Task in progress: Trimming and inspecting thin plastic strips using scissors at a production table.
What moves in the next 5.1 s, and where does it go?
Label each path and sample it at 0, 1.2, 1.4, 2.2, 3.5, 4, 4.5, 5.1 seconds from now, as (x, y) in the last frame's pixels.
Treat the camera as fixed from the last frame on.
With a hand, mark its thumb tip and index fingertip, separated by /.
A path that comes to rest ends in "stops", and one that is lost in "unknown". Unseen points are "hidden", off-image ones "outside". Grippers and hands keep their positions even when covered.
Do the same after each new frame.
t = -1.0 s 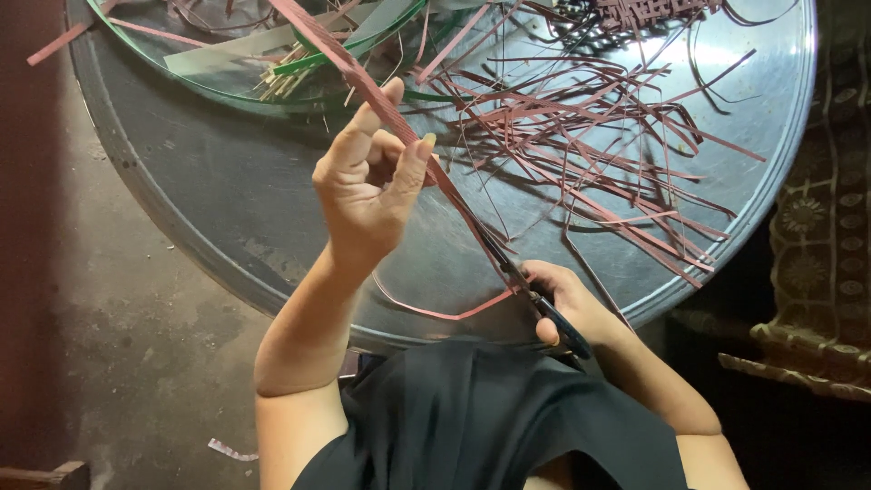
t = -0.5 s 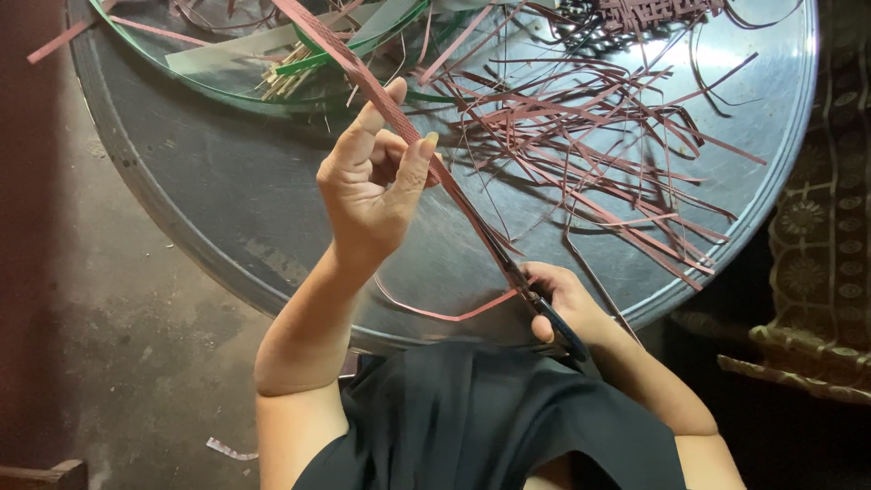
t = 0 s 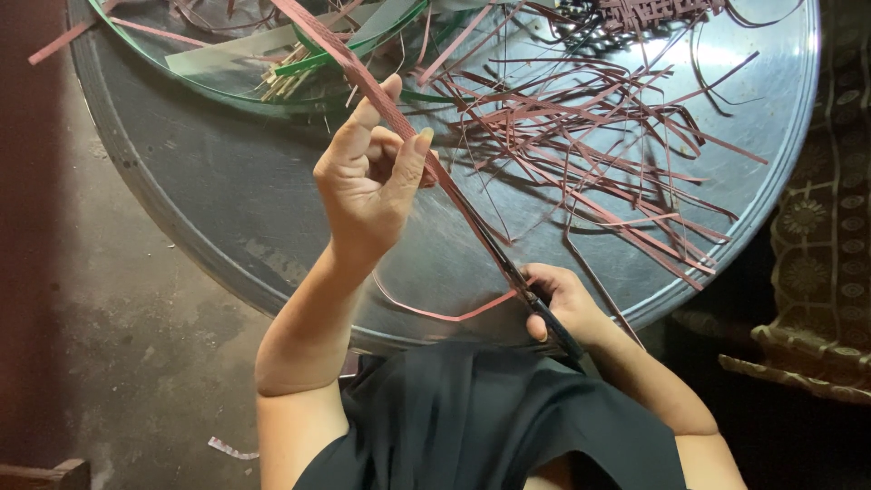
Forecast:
long pink plastic strip: (401, 125) (432, 130) (430, 130) (396, 130) (426, 130) (402, 131) (391, 130) (417, 128)
left hand: (426, 138)/(393, 87) (456, 145)/(434, 92) (454, 144)/(434, 96) (393, 127)/(368, 74) (452, 158)/(412, 88) (405, 139)/(391, 91) (398, 130)/(388, 90) (430, 142)/(420, 102)
right hand: (533, 324)/(514, 299) (546, 324)/(512, 290) (541, 320)/(534, 298) (535, 325)/(528, 300) (546, 323)/(525, 290) (536, 325)/(522, 291) (525, 324)/(527, 288) (549, 339)/(516, 282)

